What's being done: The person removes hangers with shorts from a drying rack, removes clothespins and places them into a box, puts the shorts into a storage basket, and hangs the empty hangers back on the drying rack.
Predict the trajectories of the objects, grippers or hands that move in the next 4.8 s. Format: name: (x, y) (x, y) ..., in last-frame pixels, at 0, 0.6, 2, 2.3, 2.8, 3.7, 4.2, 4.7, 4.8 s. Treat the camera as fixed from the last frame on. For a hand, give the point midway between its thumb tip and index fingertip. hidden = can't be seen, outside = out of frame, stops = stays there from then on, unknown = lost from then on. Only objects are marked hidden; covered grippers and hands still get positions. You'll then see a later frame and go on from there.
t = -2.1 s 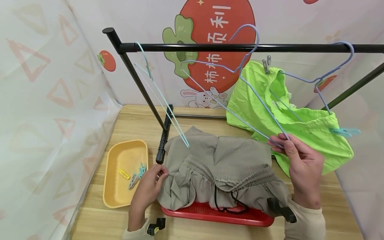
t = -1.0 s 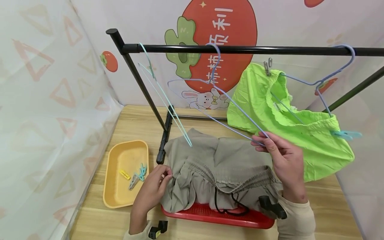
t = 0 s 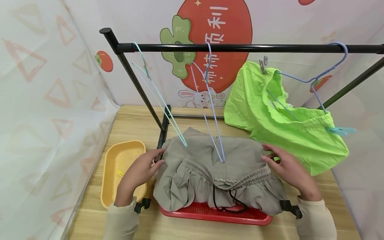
gray drawstring shorts: (216, 173) (216, 174) (217, 172) (219, 172) (215, 182) (217, 183) (218, 181) stops
left hand: (165, 157) (171, 144) (175, 144) (185, 153) (187, 189) (183, 179) (174, 173) stops
right hand: (264, 151) (258, 151) (262, 154) (255, 160) (246, 197) (247, 185) (257, 177) (262, 177) (265, 181)

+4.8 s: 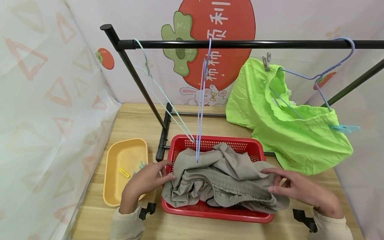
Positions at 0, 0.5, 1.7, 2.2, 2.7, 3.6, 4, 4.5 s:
left hand: (175, 174) (174, 178) (184, 188) (185, 188) (184, 181) (189, 181) (187, 185) (190, 181)
right hand: (267, 180) (268, 191) (243, 173) (240, 174) (245, 167) (250, 179) (244, 176) (243, 170)

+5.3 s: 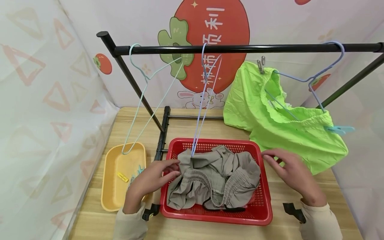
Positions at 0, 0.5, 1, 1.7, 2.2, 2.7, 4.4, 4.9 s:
neon green shorts: (283, 121) (283, 121) (283, 121) (278, 120) (276, 121) (281, 123) hidden (242, 180)
blue wire hanger: (308, 85) (308, 85) (308, 85) (308, 85) (308, 85) (309, 85) hidden (255, 169)
gray clothespin: (261, 65) (261, 65) (261, 65) (261, 65) (261, 65) (258, 67) hidden (192, 194)
teal clothespin: (340, 130) (340, 130) (340, 130) (340, 130) (340, 130) (344, 131) hidden (322, 161)
left hand: (180, 169) (173, 165) (167, 163) stops
right hand: (266, 157) (350, 141) (352, 139) (339, 139) (335, 144) (346, 141) unknown

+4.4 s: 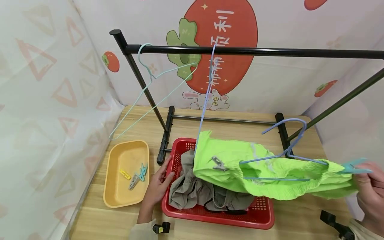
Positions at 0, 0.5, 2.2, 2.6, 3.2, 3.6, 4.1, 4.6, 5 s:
neon green shorts: hidden (246, 182) (220, 179) (225, 179) stops
blue wire hanger: hidden (259, 172) (220, 149) (233, 145) (231, 140) (226, 142) (223, 144) stops
gray clothespin: hidden (196, 194) (166, 167) (181, 156) (185, 144) (181, 146) (178, 149) stops
teal clothespin: hidden (327, 166) (275, 147) (287, 151) (283, 149) (278, 151) (275, 153) stops

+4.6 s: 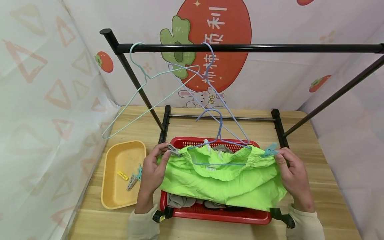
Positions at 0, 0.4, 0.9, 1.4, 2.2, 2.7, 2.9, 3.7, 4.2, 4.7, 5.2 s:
neon green shorts: (221, 177) (222, 177) (222, 178) (222, 178) (221, 178) (221, 178) (221, 178) (223, 174) (213, 174) stops
blue wire hanger: (219, 143) (219, 143) (218, 143) (218, 143) (217, 143) (217, 143) (217, 143) (217, 143) (213, 144) stops
gray clothespin: (173, 150) (173, 150) (173, 151) (168, 147) (136, 165) (143, 169) stops
left hand: (170, 149) (168, 149) (166, 150) (159, 148) (134, 165) (133, 169) (135, 167) (234, 184) (265, 165) (277, 158) (272, 156)

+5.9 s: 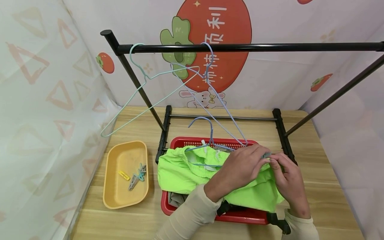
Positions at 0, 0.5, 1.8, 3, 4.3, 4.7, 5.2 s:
neon green shorts: (211, 175) (211, 175) (221, 179) stops
teal clothespin: (266, 155) (266, 155) (177, 162) (136, 172) stops
left hand: (271, 158) (271, 158) (178, 162) (133, 169) (174, 161) (175, 165) (169, 164)

